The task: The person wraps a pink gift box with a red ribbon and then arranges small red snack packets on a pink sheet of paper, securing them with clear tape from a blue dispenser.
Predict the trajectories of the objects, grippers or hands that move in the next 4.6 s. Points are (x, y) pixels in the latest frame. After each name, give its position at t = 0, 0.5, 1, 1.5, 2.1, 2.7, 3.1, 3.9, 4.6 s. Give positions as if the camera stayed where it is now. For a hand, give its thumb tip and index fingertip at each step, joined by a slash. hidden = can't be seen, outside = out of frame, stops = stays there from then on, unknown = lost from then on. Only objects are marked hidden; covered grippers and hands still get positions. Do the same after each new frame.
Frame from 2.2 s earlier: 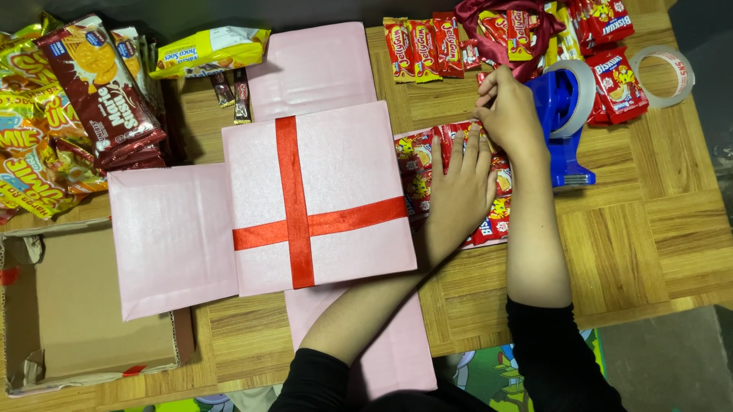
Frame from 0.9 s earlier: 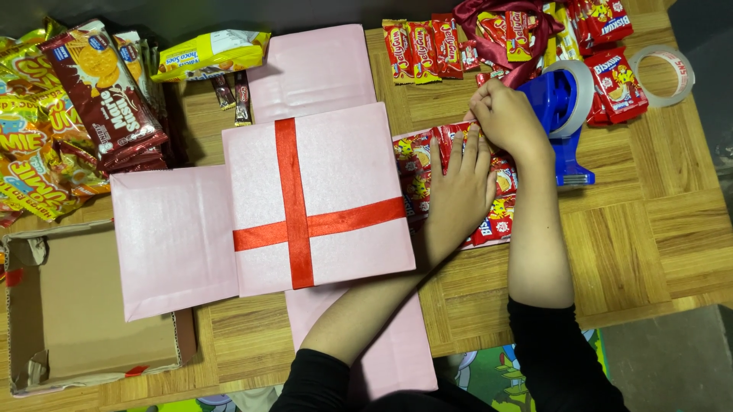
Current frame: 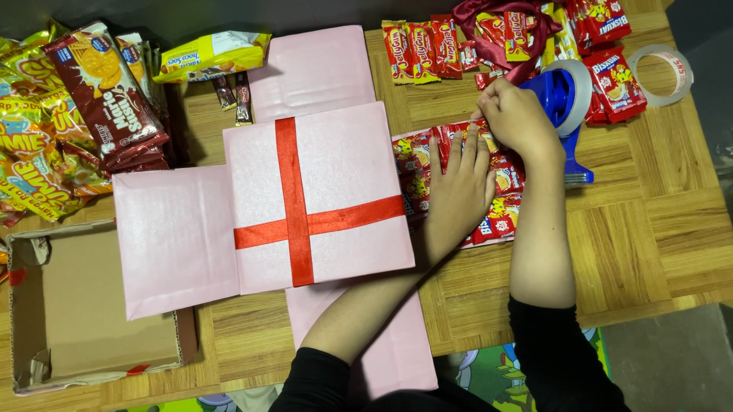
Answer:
left hand: (492, 168)/(482, 139) (492, 167)/(482, 139) (495, 170)/(480, 138) (507, 177)/(492, 138) (443, 285)/(468, 267) (440, 283)/(462, 264) (440, 279)/(457, 261) (433, 283)/(441, 261) (431, 279)/(440, 265)
right hand: (480, 106)/(480, 109) (486, 107)/(477, 102) (522, 101)/(514, 86) (512, 105)/(506, 88) (427, 143)/(409, 120) (432, 131)/(412, 115) (430, 132)/(411, 124) (438, 130)/(414, 131) (433, 133)/(416, 129)

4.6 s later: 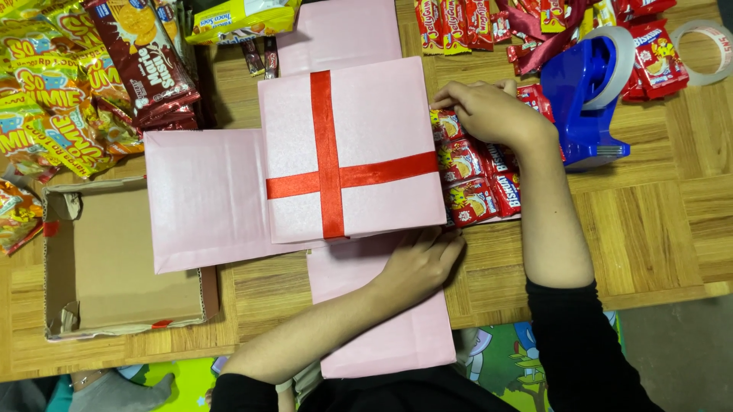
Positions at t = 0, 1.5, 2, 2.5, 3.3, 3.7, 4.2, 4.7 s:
left hand: (451, 249)/(461, 236) (455, 258)/(471, 231) (450, 253)/(484, 227) (456, 258)/(472, 232) stops
right hand: (458, 104)/(440, 102) (514, 92)/(501, 80) (501, 88)/(493, 71) (503, 84)/(502, 51) (503, 79)/(506, 48) (493, 83)/(493, 51) (538, 89)/(506, 70) (526, 94)/(491, 81)

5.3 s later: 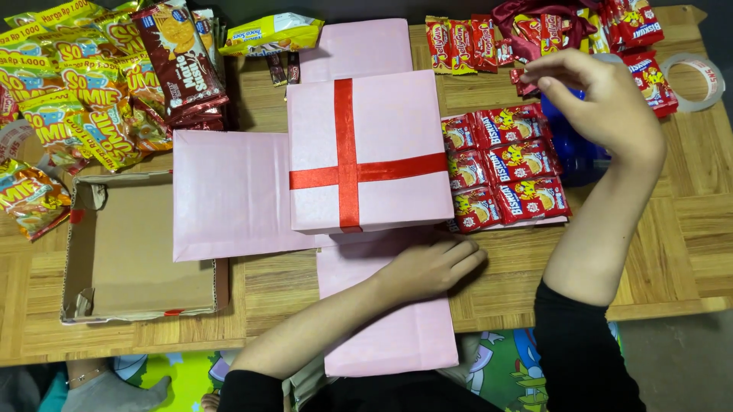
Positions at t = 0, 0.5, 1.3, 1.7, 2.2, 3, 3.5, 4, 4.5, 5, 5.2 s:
red Biskuat snack packet: (636, 22) (636, 22) (622, 20) (643, 3) (495, 160) (362, 301) (308, 279) (289, 270) (289, 230) stops
left hand: (465, 265)/(482, 249) (565, 209)/(579, 184) (538, 144)/(526, 113) (555, 165)/(555, 137) (482, 239)/(489, 235) (343, 280)/(335, 269) (339, 308)/(304, 259) (298, 262)/(295, 244) (280, 237)/(293, 211) (367, 293)/(371, 286) (420, 313)/(421, 303)
right hand: (545, 84)/(532, 68) (638, 51)/(630, 33) (613, 31)/(651, 6) (629, 21)/outside (495, 183)/(500, 143) (371, 287)/(376, 273) (364, 286)/(358, 265) (349, 287)/(337, 268) (348, 287)/(336, 274) (380, 280)/(391, 280) (411, 275)/(424, 274)

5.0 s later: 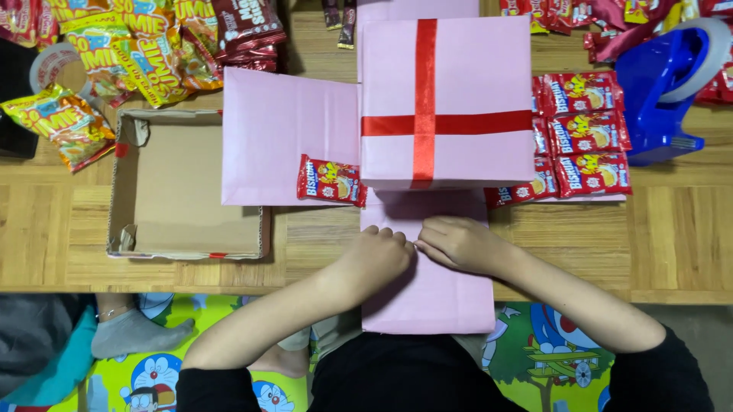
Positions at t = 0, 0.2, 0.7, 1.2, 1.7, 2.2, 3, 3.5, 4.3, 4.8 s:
red Biskuat snack packet: hidden hidden hidden (726, 54) (720, 62) (694, 98) (425, 252) (316, 200) (328, 140) (329, 142)
left hand: (399, 254)/(403, 248) (453, 277)/(455, 268) (656, 264)/(649, 250) (654, 172)/(670, 150) (690, 157)/(705, 130) (552, 225)/(556, 216) (403, 276)/(405, 222) (305, 220)/(284, 189) (313, 150)/(317, 122) (301, 154)/(304, 123)
right hand: (418, 241)/(428, 242) (451, 237)/(462, 239) (633, 149)/(623, 162) (710, 66)/outside (701, 78)/outside (671, 141)/(727, 74) (419, 272)/(424, 242) (378, 251)/(365, 238) (336, 230)/(322, 199) (350, 232)/(337, 210)

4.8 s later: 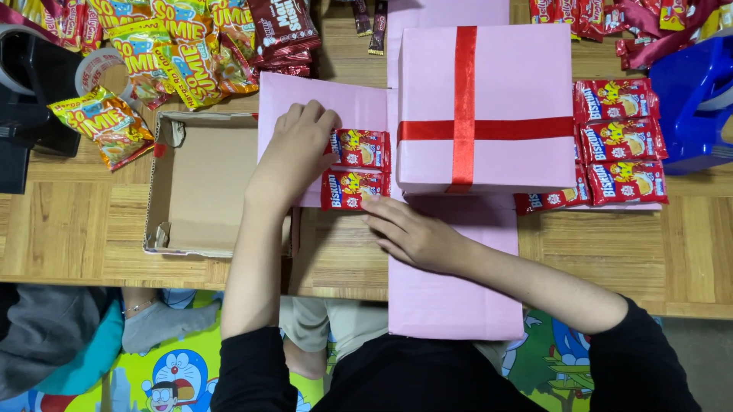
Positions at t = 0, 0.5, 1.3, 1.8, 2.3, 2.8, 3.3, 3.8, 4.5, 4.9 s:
strip of clear tape: hidden hidden (716, 125) (708, 165) (705, 170) (708, 173) (492, 282) (371, 214) (348, 213) (361, 178)
left hand: (330, 160)/(335, 129) (483, 319)/(493, 300) (657, 196)/(660, 177) (635, 187)/(636, 177) (649, 192)/(650, 183) (623, 240)/(630, 235) (384, 267)/(390, 265) (363, 205)/(367, 136) stops
right hand: (378, 240)/(366, 217) (606, 215)/(602, 216) (713, 135)/outside (716, 170)/outside (705, 177)/(717, 148) (710, 198)/(727, 154) (516, 295)/(513, 301) (381, 235)/(368, 194) (360, 232)/(346, 220) (367, 206)/(353, 185)

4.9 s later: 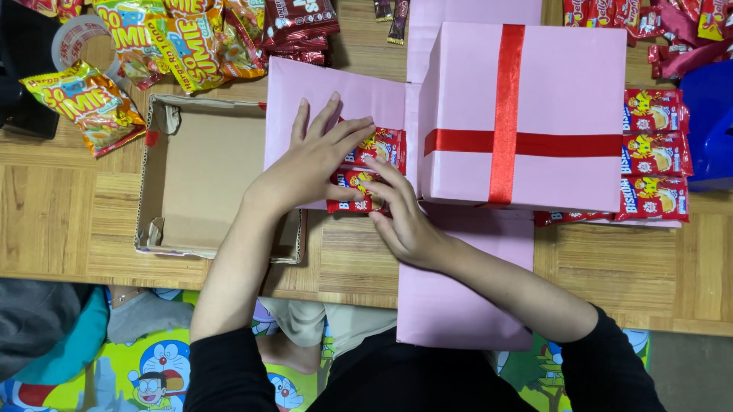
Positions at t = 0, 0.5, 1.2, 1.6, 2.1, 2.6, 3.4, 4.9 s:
left hand: (363, 200)/(370, 130) (361, 201)/(369, 129) (359, 202)/(369, 129) (357, 200)/(368, 129) (356, 200)/(366, 130) (355, 199)/(365, 129) (546, 315)/(552, 300) (672, 201)/(690, 181)
right hand: (374, 208)/(361, 184) (393, 195)/(376, 179) (394, 193)/(368, 157) (393, 194)/(372, 151) (399, 209)/(369, 168) (394, 221)/(367, 200) (610, 231)/(589, 217) (721, 190)/outside

